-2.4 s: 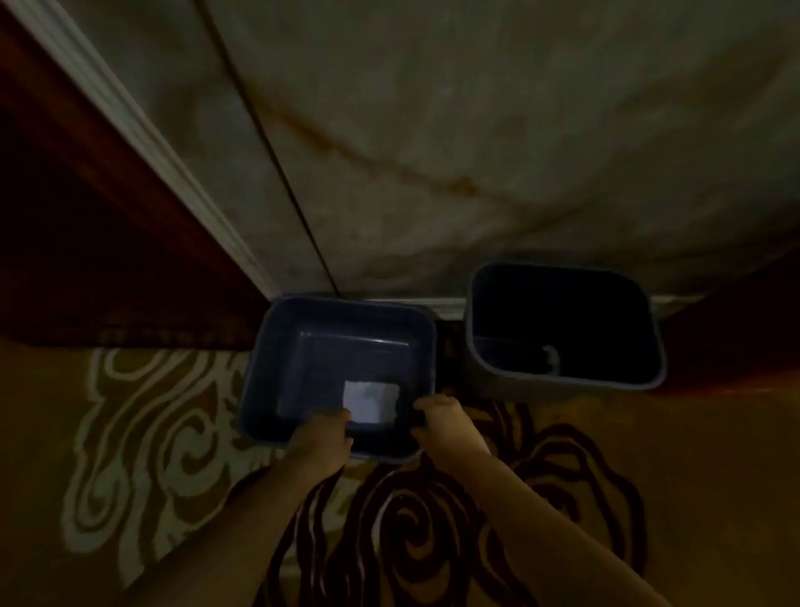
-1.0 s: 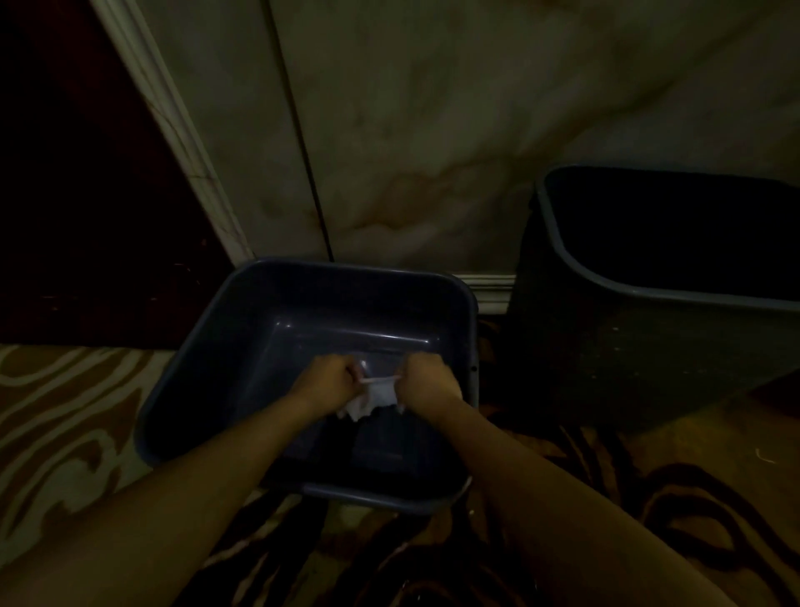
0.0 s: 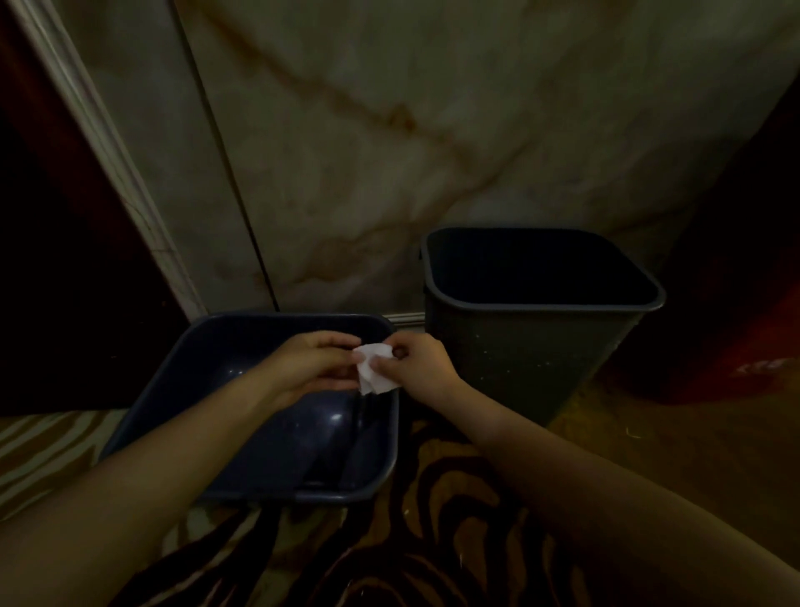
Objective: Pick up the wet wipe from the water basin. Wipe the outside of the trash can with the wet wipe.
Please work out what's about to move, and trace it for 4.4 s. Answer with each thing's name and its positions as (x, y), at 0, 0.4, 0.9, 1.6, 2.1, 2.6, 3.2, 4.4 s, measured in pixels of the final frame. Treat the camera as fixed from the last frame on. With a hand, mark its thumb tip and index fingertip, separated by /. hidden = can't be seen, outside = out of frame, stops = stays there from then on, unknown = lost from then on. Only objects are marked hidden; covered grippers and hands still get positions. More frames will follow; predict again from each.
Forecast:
white wet wipe: (375, 368) (477, 383) (601, 372) (660, 276) (565, 309) (550, 333) (596, 419) (645, 453)
gray plastic trash can: (531, 323) (531, 323) (506, 330) (551, 383) (535, 397) (543, 398) (532, 396) (528, 388)
left hand: (361, 355)/(364, 346) (540, 287)/(538, 264) (553, 298)/(544, 304) (544, 274)/(536, 285) (516, 303)/(515, 310) (518, 307)/(507, 308) (519, 314)/(522, 322) (520, 317)/(525, 328)
right hand: (370, 357)/(373, 351) (474, 369)/(475, 366) (612, 361)/(604, 361) (697, 258)/(667, 269) (574, 313)/(571, 301) (568, 336)/(564, 323) (624, 419)/(614, 427) (666, 446)/(650, 451)

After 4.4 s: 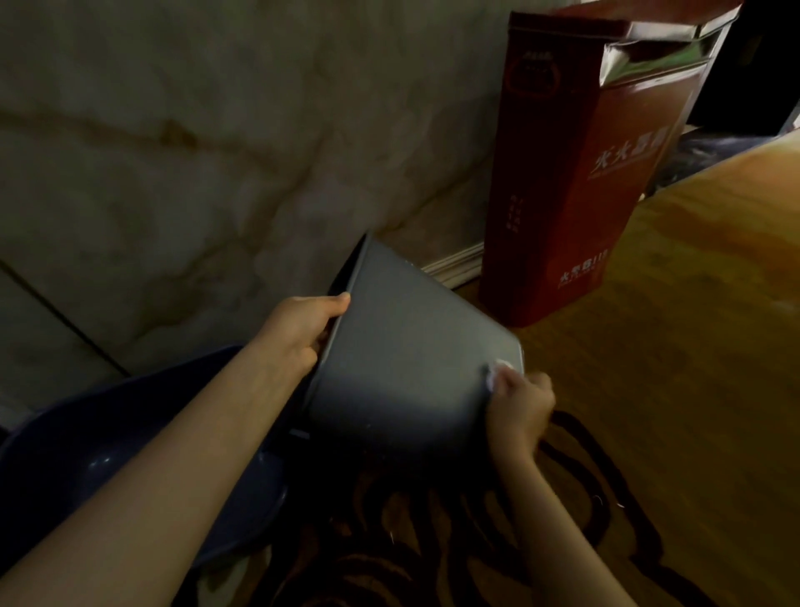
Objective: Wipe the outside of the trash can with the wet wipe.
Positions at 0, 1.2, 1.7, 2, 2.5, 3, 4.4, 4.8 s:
white wet wipe: (499, 374) (479, 241) (516, 309) (520, 328) (517, 293) (470, 321) (503, 304) (519, 334)
gray plastic trash can: (402, 357) (441, 362) (441, 382) (441, 391) (460, 306) (441, 314) (453, 322) (445, 336)
left hand: (353, 298)/(356, 307) (411, 305)/(425, 306) (460, 183)/(455, 249) (451, 223)/(457, 249) (441, 198)/(437, 222) (378, 234)/(387, 245) (388, 261)/(405, 271) (371, 239)/(391, 252)
right hand: (507, 363)/(500, 372) (485, 230)/(474, 247) (522, 299)/(510, 313) (533, 317)/(530, 312) (526, 287)/(529, 276) (477, 319)/(478, 303) (507, 292)/(505, 290) (529, 324)/(527, 321)

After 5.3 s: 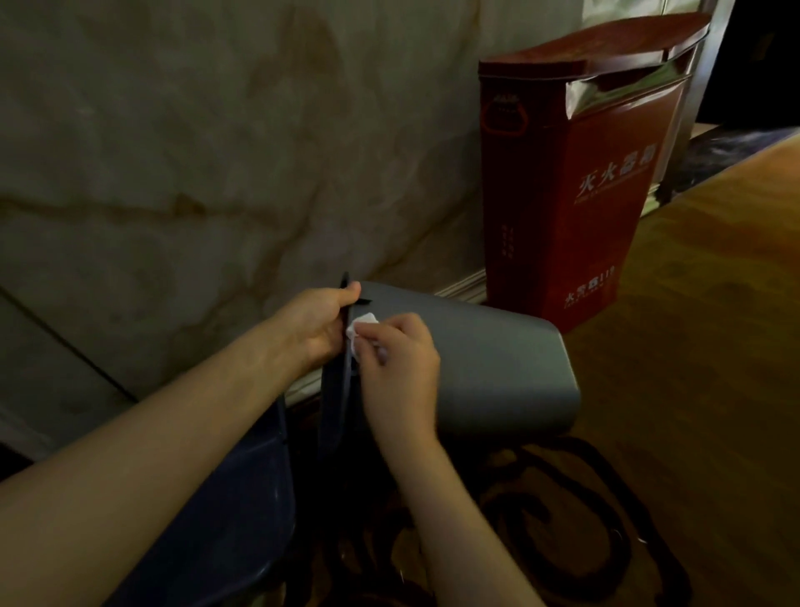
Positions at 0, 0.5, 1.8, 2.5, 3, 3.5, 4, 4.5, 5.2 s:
white wet wipe: (361, 332) (544, 361) (460, 384) (389, 326) (474, 376) (391, 372) (482, 403) (364, 372) (482, 402)
gray plastic trash can: (444, 375) (424, 369) (409, 365) (409, 379) (398, 376) (394, 395) (388, 387) (384, 384) (383, 368)
left hand: (364, 287)/(381, 296) (369, 280)/(387, 289) (369, 305)/(384, 319) (370, 292)/(392, 307) (360, 309)/(377, 314) (331, 349)/(351, 362) (338, 307)/(359, 320) (334, 312)/(350, 313) (338, 315)/(347, 328)
right hand: (362, 333)/(361, 324) (552, 353)/(553, 350) (465, 380)/(464, 372) (392, 328)/(388, 319) (478, 374)/(480, 365) (398, 362)/(395, 355) (487, 395)/(488, 391) (364, 370)/(357, 366) (485, 403)/(484, 397)

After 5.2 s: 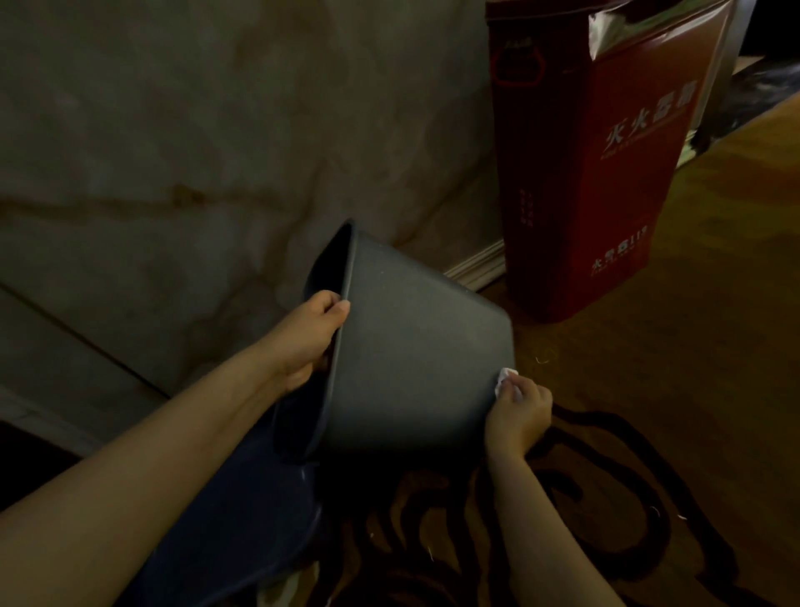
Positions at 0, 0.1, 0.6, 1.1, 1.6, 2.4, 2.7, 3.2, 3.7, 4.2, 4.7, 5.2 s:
white wet wipe: (505, 380) (496, 376) (331, 350) (482, 354) (485, 378) (457, 306) (495, 315) (370, 304) (488, 311) (468, 300) (475, 327) (459, 320)
gray plastic trash can: (398, 353) (398, 354) (386, 365) (370, 384) (384, 404) (387, 411) (397, 412) (397, 411) (412, 407) (407, 352) (407, 343) (411, 341)
left hand: (347, 300)/(358, 313) (345, 297)/(357, 310) (320, 320)/(335, 329) (333, 346)/(348, 349) (316, 248)/(344, 265) (345, 265)/(360, 282) (355, 270)/(366, 289) (362, 258)/(382, 284) (376, 250)/(393, 277) (387, 257)/(402, 266) (362, 292)/(376, 292) (357, 265)/(382, 277)
right hand: (508, 382)/(507, 375) (497, 375)/(498, 369) (324, 354)/(319, 344) (488, 351)/(487, 342) (487, 377)/(487, 370) (466, 304)/(461, 295) (497, 308)/(495, 306) (369, 296)/(362, 285) (498, 302)/(494, 298) (472, 294)/(470, 282) (479, 323)/(476, 314) (462, 312)/(459, 307)

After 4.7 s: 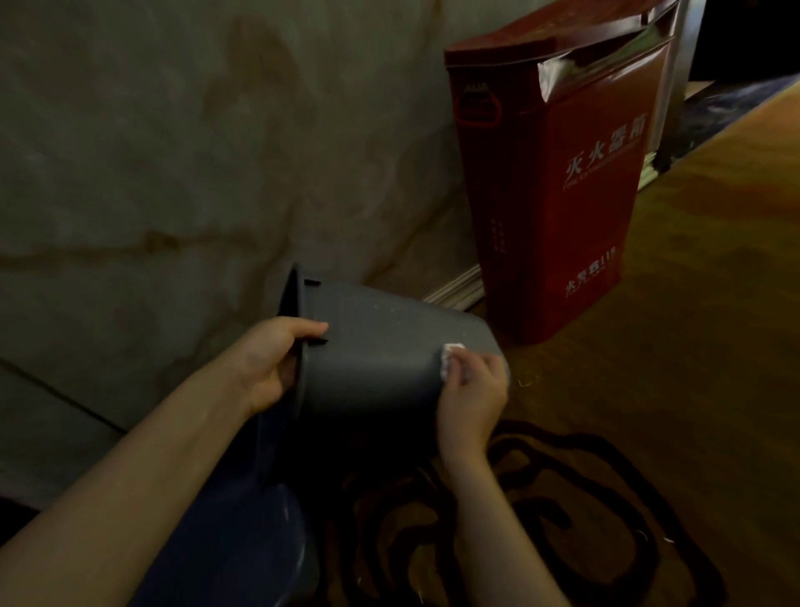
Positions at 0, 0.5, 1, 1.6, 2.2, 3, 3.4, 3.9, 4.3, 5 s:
white wet wipe: (450, 359) (434, 354) (420, 354) (499, 381) (408, 403) (391, 391) (505, 387) (352, 439) (439, 405) (444, 360)
gray plastic trash can: (381, 382) (385, 380) (391, 396) (396, 420) (387, 435) (372, 421) (377, 418) (377, 409) (376, 378) (364, 375)
left hand: (335, 332)/(348, 332) (329, 306)/(354, 316) (317, 323)/(351, 335) (340, 309)/(360, 312) (333, 329)/(350, 337) (330, 365)/(356, 375) (337, 360)/(360, 369) (328, 352)/(348, 367) (350, 375)/(355, 369) (303, 404)/(307, 397)
right hand: (454, 355)/(451, 346) (436, 346)/(433, 341) (425, 349)/(419, 342) (503, 372)/(501, 366) (406, 412)/(405, 396) (395, 393)/(390, 381) (509, 384)/(509, 377) (350, 453)/(346, 439) (449, 396)/(456, 386) (449, 361)/(458, 340)

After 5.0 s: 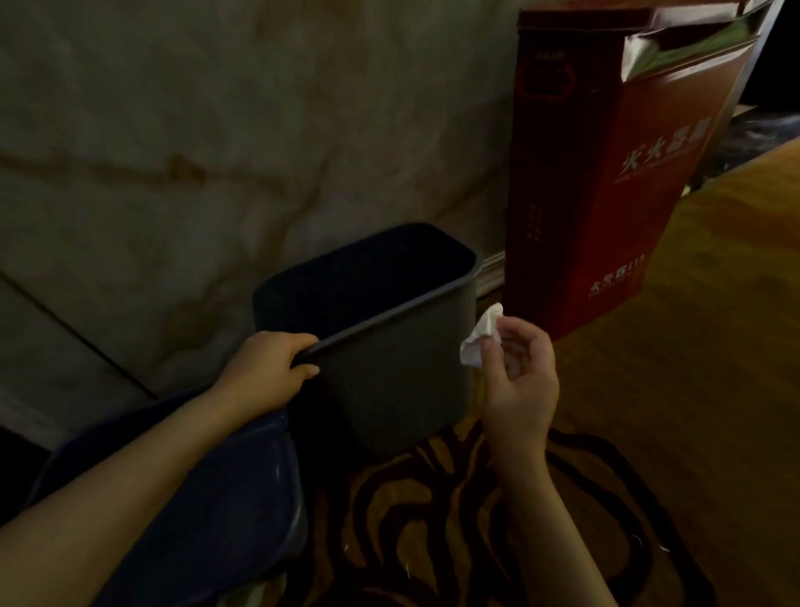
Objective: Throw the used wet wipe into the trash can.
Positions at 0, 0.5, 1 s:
white wet wipe: (481, 337) (375, 289) hidden
gray plastic trash can: (381, 344) (384, 344) (381, 315)
left hand: (321, 362)/(325, 357) (334, 372)/(334, 375) (278, 321)/(264, 303)
right hand: (487, 338)/(499, 318) (377, 281)/(368, 272) (365, 320)/(361, 295)

